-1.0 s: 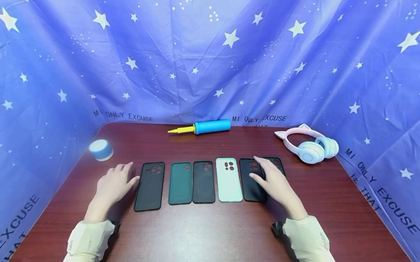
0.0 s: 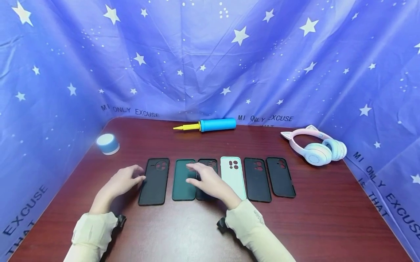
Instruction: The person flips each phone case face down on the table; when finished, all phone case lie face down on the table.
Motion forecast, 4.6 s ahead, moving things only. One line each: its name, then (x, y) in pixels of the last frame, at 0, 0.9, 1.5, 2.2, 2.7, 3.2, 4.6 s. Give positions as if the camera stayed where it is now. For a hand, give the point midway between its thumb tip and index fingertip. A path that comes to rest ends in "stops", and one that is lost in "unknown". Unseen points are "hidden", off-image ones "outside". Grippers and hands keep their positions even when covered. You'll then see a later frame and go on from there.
left hand: (146, 176) (146, 182) (144, 179) (144, 176) (148, 173) (150, 171) (156, 177)
right hand: (188, 173) (165, 182) (164, 182) (159, 182) (158, 182) (158, 180) (165, 176)

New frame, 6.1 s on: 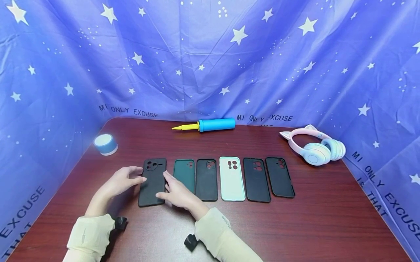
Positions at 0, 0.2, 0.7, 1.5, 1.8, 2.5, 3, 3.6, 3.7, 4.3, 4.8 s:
left hand: (145, 176) (145, 176) (148, 171) (174, 170) (176, 172) (176, 170) (174, 170) (176, 168) (176, 167) (182, 169) (180, 171)
right hand: (162, 183) (162, 183) (167, 178) (194, 171) (192, 173) (191, 174) (188, 174) (185, 175) (185, 174) (186, 172) (187, 172)

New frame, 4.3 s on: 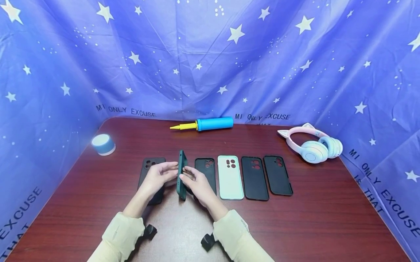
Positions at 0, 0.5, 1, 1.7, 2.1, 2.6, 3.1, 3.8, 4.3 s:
left hand: (180, 168) (179, 170) (175, 172) (173, 171) (173, 170) (176, 168) (194, 164) (201, 170) (199, 170)
right hand: (184, 171) (186, 171) (189, 174) (189, 174) (188, 175) (194, 170) (211, 169) (216, 171) (215, 171)

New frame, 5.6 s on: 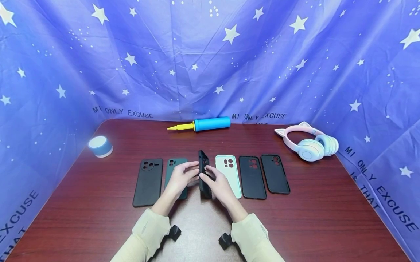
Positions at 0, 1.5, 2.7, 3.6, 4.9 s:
left hand: (201, 167) (199, 171) (201, 169) (224, 166) (222, 168)
right hand: (206, 170) (213, 169) (216, 170) (238, 164) (237, 166)

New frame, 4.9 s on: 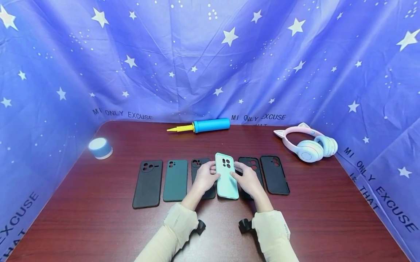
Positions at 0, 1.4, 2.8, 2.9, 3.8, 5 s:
left hand: (221, 169) (228, 166) (225, 171) (225, 171) (226, 170) (251, 170)
right hand: (236, 167) (230, 167) (241, 170) (241, 171) (240, 169) (264, 167)

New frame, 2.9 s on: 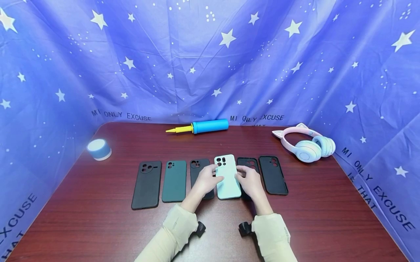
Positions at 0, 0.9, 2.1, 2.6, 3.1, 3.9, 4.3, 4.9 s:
left hand: (224, 171) (225, 170) (249, 171) (250, 173) (248, 171) (245, 171) (245, 172) (250, 168)
right hand: (239, 171) (239, 170) (263, 167) (263, 168) (263, 168) (263, 167) (259, 169) (257, 166)

